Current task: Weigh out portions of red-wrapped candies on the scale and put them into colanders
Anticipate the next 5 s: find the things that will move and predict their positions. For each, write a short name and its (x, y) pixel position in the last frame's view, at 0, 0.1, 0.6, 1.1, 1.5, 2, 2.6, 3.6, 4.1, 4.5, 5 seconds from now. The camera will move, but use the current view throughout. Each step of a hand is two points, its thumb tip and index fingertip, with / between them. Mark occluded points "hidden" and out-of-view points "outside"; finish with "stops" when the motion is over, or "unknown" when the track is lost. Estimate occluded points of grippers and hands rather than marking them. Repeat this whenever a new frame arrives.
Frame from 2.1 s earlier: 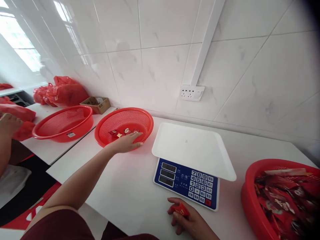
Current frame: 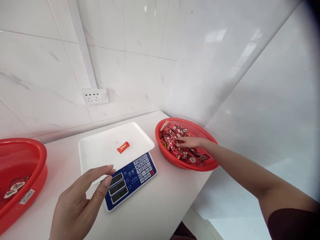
dark red candy packet: hidden hidden hidden hidden hidden hidden hidden hidden hidden (115, 158) (113, 147)
red candy packet with dark label: hidden hidden hidden hidden hidden hidden hidden hidden (137, 147) (92, 151) (80, 149)
red and white patterned candy: hidden hidden hidden hidden hidden hidden hidden hidden (136, 159) (86, 165) (74, 163)
red and gold candy packet: hidden hidden hidden hidden hidden hidden hidden (189, 143) (149, 178) (107, 182) (95, 179)
left hand: (108, 178)/(108, 170) (107, 178)/(108, 169) (112, 175)/(112, 169) (108, 175)/(110, 167) (108, 175)/(109, 167) (108, 175)/(108, 167) (113, 173)/(113, 166) (111, 176)/(111, 166) (135, 173)/(131, 153) (93, 161)/(102, 154) (81, 158)/(93, 152)
right hand: (178, 148)/(174, 140) (171, 146)/(169, 135) (169, 146)/(167, 140) (175, 136)/(173, 133) (186, 141)/(178, 136) (179, 142)/(173, 133) (181, 145)/(174, 138) (186, 139)/(183, 133) (138, 164)/(131, 151) (106, 167)/(107, 140) (111, 147)/(113, 143)

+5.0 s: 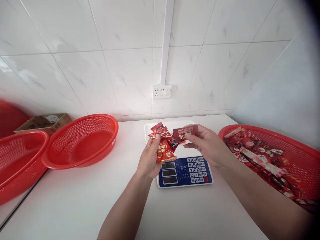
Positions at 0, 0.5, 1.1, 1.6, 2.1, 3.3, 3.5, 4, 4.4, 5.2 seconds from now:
dark red candy packet: (183, 133) (186, 132) (182, 145) stops
small red and black candy: (173, 143) (173, 141) (167, 149) stops
red candy packet with dark label: (158, 127) (147, 126) (140, 121) (121, 116) (171, 136) stops
red and white patterned candy: (160, 135) (152, 132) (148, 131) (144, 133) (169, 141) (173, 143) (179, 152) stops
red and gold candy packet: (166, 153) (156, 146) (149, 147) (131, 148) (159, 154) (152, 141) (151, 139) (151, 135) (154, 133) (171, 145)
left hand: (160, 133)/(164, 133) (150, 130)/(153, 128) (145, 129)/(145, 130) (118, 126)/(132, 128) (164, 138)/(160, 140) (164, 144)/(166, 135) (159, 140)/(153, 121) (158, 138)/(146, 123) (157, 139)/(149, 123) (166, 150)/(170, 150)
right hand: (183, 132)/(182, 131) (184, 130)/(183, 130) (199, 145)/(196, 137) (190, 210)/(184, 208) (191, 205)/(185, 203) stops

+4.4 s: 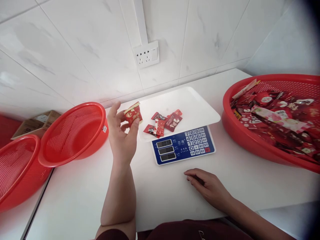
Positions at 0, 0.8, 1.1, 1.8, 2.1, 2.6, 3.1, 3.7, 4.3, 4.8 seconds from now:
red and gold candy packet: (133, 114) (160, 124) (160, 121) stops
left hand: (139, 121)/(122, 103) (155, 130)/(159, 130) (156, 127)/(161, 127) (149, 126)/(152, 125) (157, 133)/(160, 134) (145, 123)/(146, 120) (142, 121)/(143, 119) (153, 130)/(157, 123) (132, 120)/(132, 113) (104, 128)/(97, 126)

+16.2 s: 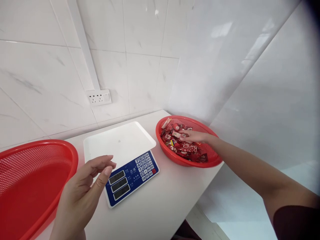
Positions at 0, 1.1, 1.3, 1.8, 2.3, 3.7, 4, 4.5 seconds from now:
long pink and white candy packet: (178, 135) (187, 124) (192, 119) (117, 138) (121, 126) (107, 143) stops
red candy with white spots: hidden hidden hidden hidden (127, 144) (120, 157) stops
maroon candy packet with white emblem: hidden hidden hidden hidden hidden (134, 145) (134, 144) (129, 150)
red candy packets with white label: hidden hidden hidden (120, 159) (97, 157) (64, 169) (65, 170) (90, 167)
left hand: (110, 167)/(109, 159) (114, 168)/(113, 157) (118, 167)/(116, 157) (126, 158)/(122, 143) (103, 151)/(103, 147) (80, 159)/(81, 154) (81, 161)/(82, 155) (103, 164)/(93, 143)
right hand: (182, 142)/(178, 135) (185, 132)/(184, 128) (186, 127)/(186, 123) (117, 153)/(115, 143) (116, 135)/(117, 136) (137, 140)/(137, 141) (126, 149)/(129, 135) (116, 151)/(112, 142)

